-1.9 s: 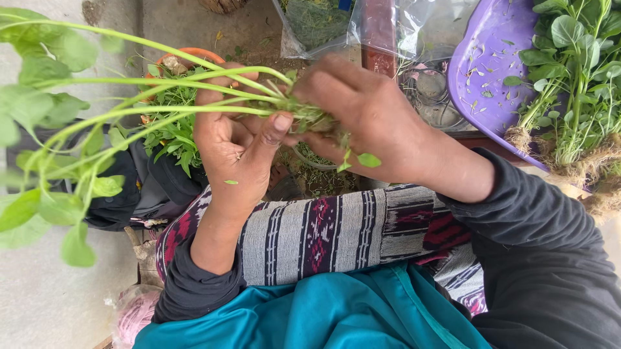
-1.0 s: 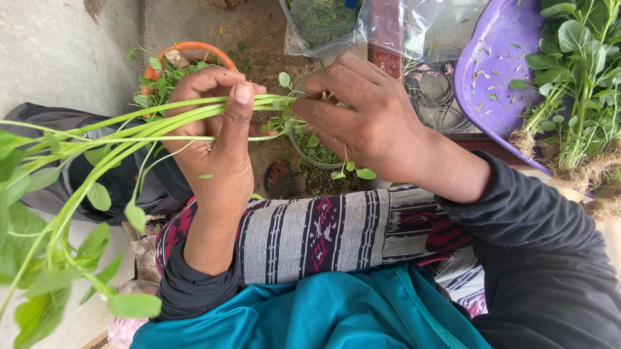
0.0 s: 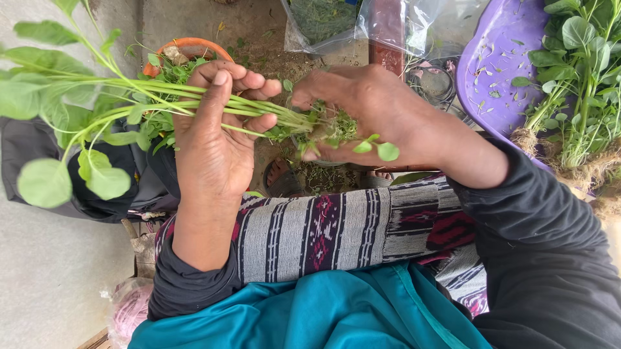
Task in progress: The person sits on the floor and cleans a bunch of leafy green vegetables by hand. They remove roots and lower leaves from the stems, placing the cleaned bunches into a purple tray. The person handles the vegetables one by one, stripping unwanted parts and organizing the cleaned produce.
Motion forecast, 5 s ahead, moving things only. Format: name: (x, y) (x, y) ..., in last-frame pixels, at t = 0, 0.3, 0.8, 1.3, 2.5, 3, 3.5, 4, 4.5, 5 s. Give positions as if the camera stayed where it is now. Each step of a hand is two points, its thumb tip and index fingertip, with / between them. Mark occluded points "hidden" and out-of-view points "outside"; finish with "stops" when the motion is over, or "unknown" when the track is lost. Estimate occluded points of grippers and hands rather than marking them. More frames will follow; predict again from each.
bunch of leafy greens with roots: (155, 97) (145, 100) (149, 87) (149, 103) (162, 109) (236, 101) (174, 77) (186, 74) (196, 76) (201, 70)
left hand: (220, 76)/(235, 73) (217, 74)/(225, 63) (266, 108)/(259, 89) (258, 95)/(253, 93) (276, 102)/(272, 94) (294, 123)/(291, 111) (275, 110)/(275, 101) (273, 109)/(273, 108) (273, 103)/(268, 93) (278, 106)/(279, 106)
right hand: (319, 148)/(303, 100) (314, 127)/(301, 101) (336, 114)/(309, 118) (308, 123)/(304, 88) (330, 115)/(322, 98) (329, 100)/(329, 90) (329, 138)/(312, 124) (319, 129)/(322, 127) (327, 114)/(313, 98) (321, 140)/(316, 125)

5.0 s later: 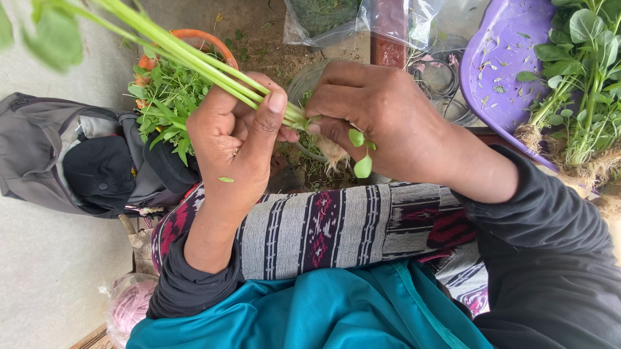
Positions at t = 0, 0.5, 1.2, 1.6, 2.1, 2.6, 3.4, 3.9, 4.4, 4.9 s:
bunch of leafy greens with roots: (194, 61) (232, 74) (173, 72) (181, 71) (184, 71) (179, 60) (186, 62) (178, 65) (172, 81) (179, 79)
left hand: (276, 99)/(277, 99) (275, 110)/(285, 104) (274, 114)/(280, 103) (278, 111)/(283, 102) (279, 104)/(277, 98) (279, 105)/(275, 100) (289, 108)/(283, 103) (286, 102)/(280, 106) (283, 101)/(274, 106) (286, 101)/(278, 112)
right hand: (320, 135)/(315, 119) (335, 62)/(348, 57) (355, 48)/(350, 28) (337, 135)/(313, 116) (347, 107)/(341, 93) (326, 125)/(314, 106) (322, 121)/(332, 111) (316, 135)/(310, 112) (326, 136)/(327, 118) (330, 116)/(338, 102)

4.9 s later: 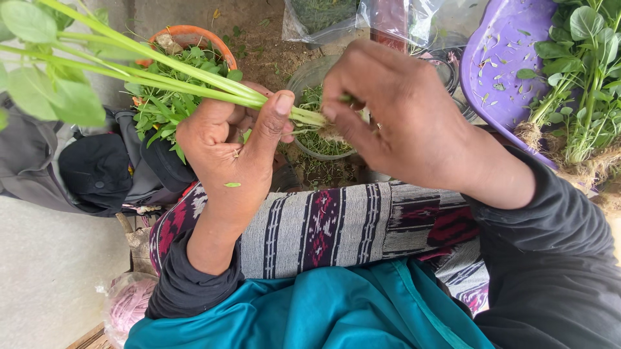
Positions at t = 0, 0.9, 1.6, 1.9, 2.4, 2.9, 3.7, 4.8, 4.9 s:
bunch of leafy greens with roots: (175, 76) (174, 63) (198, 64) (262, 63) (214, 73) (144, 94) (141, 137) (144, 148) (145, 148)
left hand: (286, 98)/(277, 109) (261, 94)/(264, 100) (289, 117)/(299, 111) (334, 143)/(325, 126) (261, 137)/(271, 137) (221, 146)/(231, 156) (258, 106)/(260, 100) (263, 121)/(268, 111) (265, 122)/(267, 110)
right hand: (330, 113)/(339, 100) (347, 68)/(353, 62) (351, 80)/(307, 47) (334, 121)/(301, 94) (349, 104)/(349, 79) (292, 193)/(289, 141) (322, 105)/(319, 82) (324, 136)/(306, 120) (320, 139)/(302, 117)

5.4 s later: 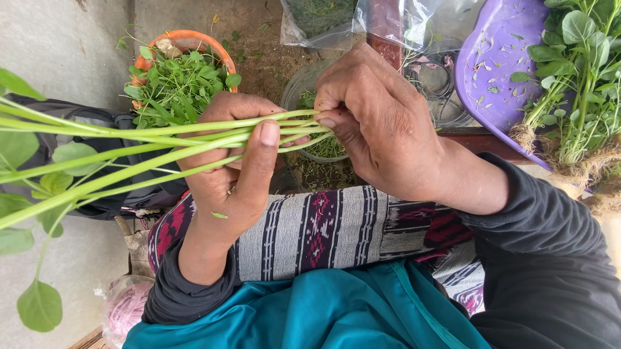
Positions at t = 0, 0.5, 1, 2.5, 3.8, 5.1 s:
bunch of leafy greens with roots: (150, 153) (156, 174) (152, 180) (153, 175) (157, 167) (186, 209)
left hand: (271, 122)/(275, 123) (265, 129)/(270, 122) (256, 127)/(260, 119) (267, 130)/(263, 118) (309, 144)/(286, 110) (320, 127)/(296, 116)
right hand: (317, 111)/(326, 110) (332, 108)/(339, 102) (336, 133)/(315, 111) (327, 129)/(320, 107) (323, 137)/(313, 106) (329, 124)/(317, 120)

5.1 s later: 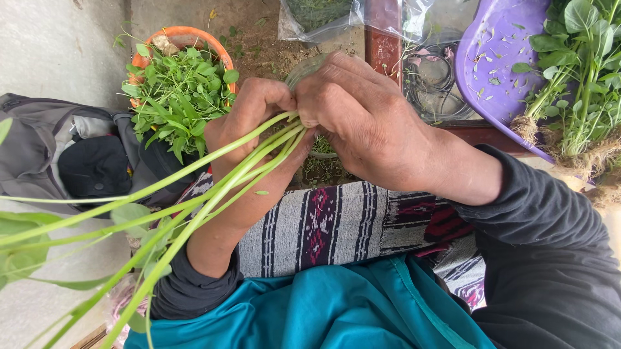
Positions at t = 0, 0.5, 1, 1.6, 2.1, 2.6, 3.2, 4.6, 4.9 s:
bunch of leafy greens with roots: (180, 208) (198, 216) (203, 242) (209, 238) (210, 243) (212, 248) (179, 229) (154, 115) (236, 59)
left hand: (314, 122)/(289, 112) (313, 115)/(293, 106) (310, 117)/(288, 106) (325, 130)/(306, 109) (322, 133)/(295, 111) (317, 136)/(291, 111) (317, 126)/(282, 96) (288, 100)/(274, 74) (294, 114)/(282, 85)
right hand: (324, 120)/(311, 115) (310, 106)/(326, 93) (323, 123)/(319, 123) (347, 62)/(352, 50) (336, 135)/(327, 119) (332, 147)/(307, 128) (344, 79)/(334, 60) (278, 116)/(275, 90) (284, 102)/(280, 92)

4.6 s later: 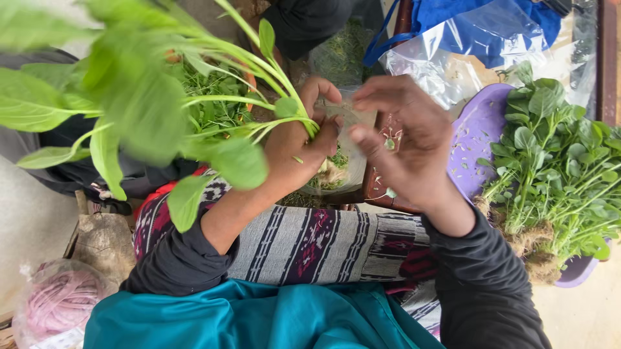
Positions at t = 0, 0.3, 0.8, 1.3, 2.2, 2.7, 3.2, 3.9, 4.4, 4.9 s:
bunch of leafy greens with roots: (223, 97) (320, 80) (335, 92) (352, 98) (333, 85) (332, 77) (358, 86) (338, 73) (346, 96) (346, 101)
left hand: (339, 125)/(335, 103) (347, 136)/(345, 112) (362, 133)/(360, 139) (365, 142)/(370, 153) (357, 132)/(357, 125) (338, 105)/(349, 83) (351, 133)/(361, 99) (335, 110)/(343, 95) (346, 132)/(355, 128) (352, 140)/(361, 143)
right hand: (353, 129)/(360, 110) (350, 122)/(352, 114) (397, 124)/(400, 112) (399, 152)/(389, 136) (397, 106)/(393, 97) (379, 277)/(347, 251) (373, 133)/(380, 113) (565, 87)/(562, 74) (397, 116)/(401, 88) (403, 123)/(403, 111)

